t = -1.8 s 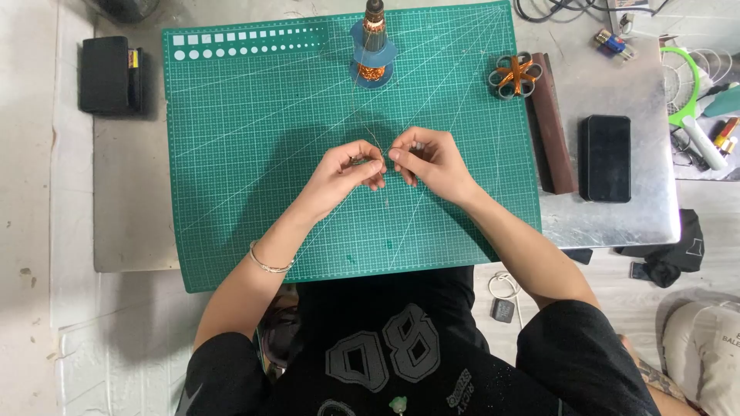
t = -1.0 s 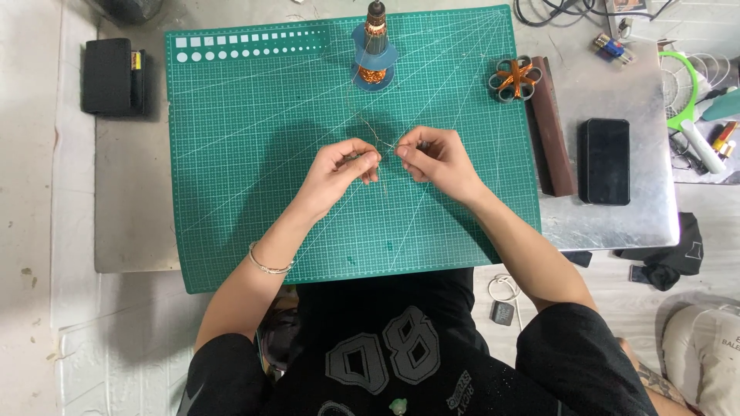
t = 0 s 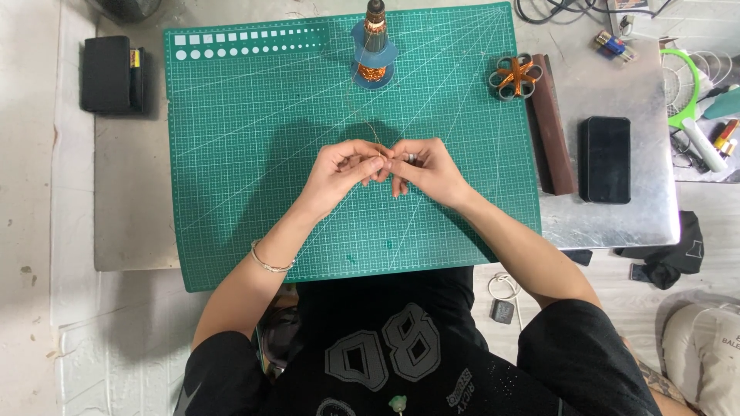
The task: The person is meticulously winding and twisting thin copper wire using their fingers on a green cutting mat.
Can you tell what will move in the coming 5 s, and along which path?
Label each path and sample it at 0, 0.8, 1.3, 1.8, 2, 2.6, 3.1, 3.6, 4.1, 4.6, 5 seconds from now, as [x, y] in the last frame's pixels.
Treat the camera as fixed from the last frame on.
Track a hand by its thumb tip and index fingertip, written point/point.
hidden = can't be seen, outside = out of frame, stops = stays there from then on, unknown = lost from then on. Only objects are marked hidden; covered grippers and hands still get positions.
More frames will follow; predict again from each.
right hand: [382, 165]/[381, 170] [403, 150]/[392, 151] [394, 159]/[389, 160] [382, 173]/[381, 178] [383, 172]/[385, 179] [387, 167]/[382, 154] [397, 150]/[380, 150] [392, 161]/[387, 158] stops

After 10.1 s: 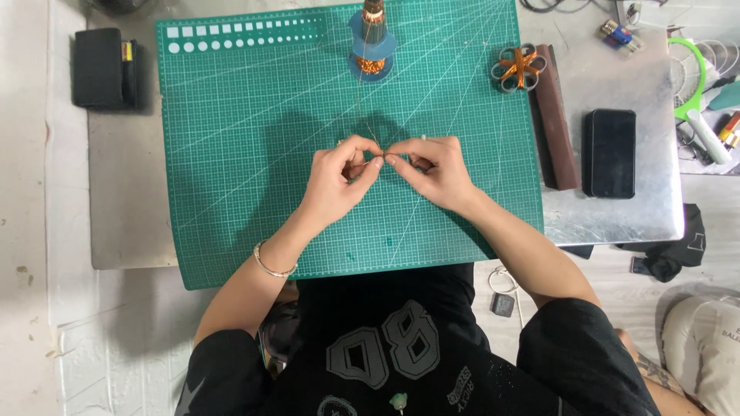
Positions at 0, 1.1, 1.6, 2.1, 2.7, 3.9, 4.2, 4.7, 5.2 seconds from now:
left hand: [378, 163]/[382, 158] [375, 161]/[379, 159] [372, 158]/[376, 160] [370, 156]/[376, 162] [372, 156]/[368, 172] [378, 162]/[383, 167] stops

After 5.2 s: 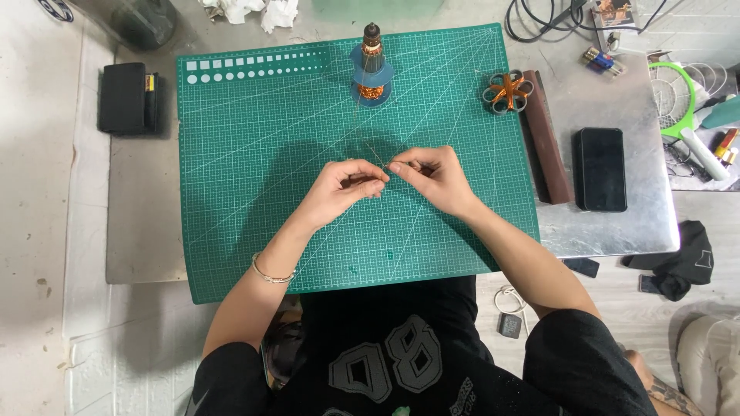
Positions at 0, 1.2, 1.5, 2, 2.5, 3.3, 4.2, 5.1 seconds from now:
left hand: [381, 186]/[387, 182] [380, 185]/[386, 182] [382, 186]/[388, 184] [381, 185]/[384, 181] [386, 182]/[383, 182] [389, 191]/[383, 205] [380, 177]/[381, 171] [384, 181]/[389, 176]
right hand: [393, 167]/[385, 169] [388, 172]/[384, 183] [383, 174]/[386, 192] [384, 174]/[380, 179] [383, 175]/[375, 172] stops

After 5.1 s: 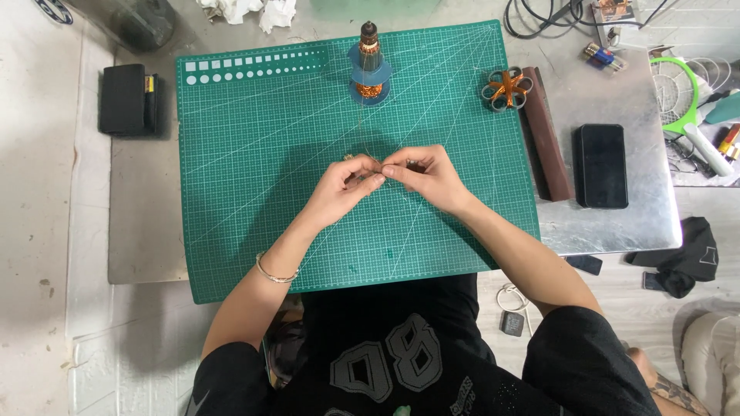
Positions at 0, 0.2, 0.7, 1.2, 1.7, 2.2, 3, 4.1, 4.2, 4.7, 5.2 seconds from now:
thin copper wire: [382, 169] [382, 167] [382, 169] [382, 169] [383, 170] [381, 171] [383, 172] [351, 169] [365, 156] [378, 165] [388, 167]
left hand: [383, 179]/[388, 174] [384, 178]/[385, 161] [376, 173]/[381, 167] [377, 172]/[382, 162] [383, 182]/[385, 159] [378, 178]/[382, 169] [375, 172]/[379, 169] [338, 148]/[344, 151] [354, 158]/[360, 159] [374, 172]/[378, 167] [376, 177]/[390, 168]
right hand: [384, 172]/[380, 170] [384, 171]/[381, 169] [384, 173]/[381, 173] [383, 173]/[379, 172] [383, 174]/[377, 173] [388, 175]/[382, 175] [389, 176]/[388, 178] [469, 98]/[464, 106] [444, 112]/[436, 114] [388, 167]/[382, 164] [386, 171]/[381, 170]

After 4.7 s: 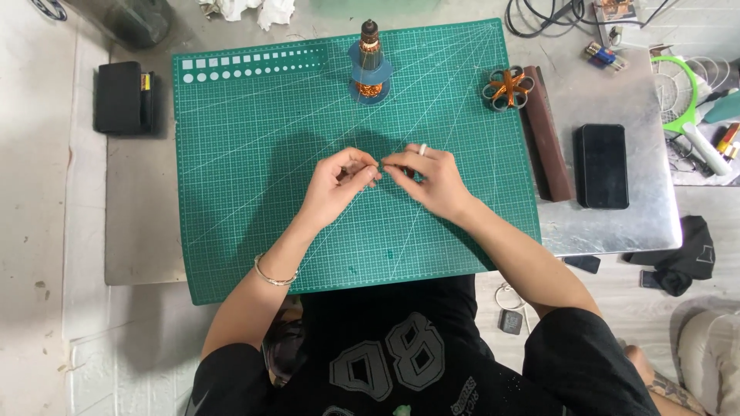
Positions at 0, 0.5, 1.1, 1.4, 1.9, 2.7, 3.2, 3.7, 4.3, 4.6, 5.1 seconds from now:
thin copper wire: [379, 165] [390, 168] [385, 169] [383, 174] stops
right hand: [389, 167]/[383, 165] [387, 172]/[383, 171] [391, 172]/[383, 172] [395, 182]/[387, 186] [386, 190]/[379, 189] [388, 185]/[382, 188] [388, 185]/[384, 190] [388, 182]/[382, 186] stops

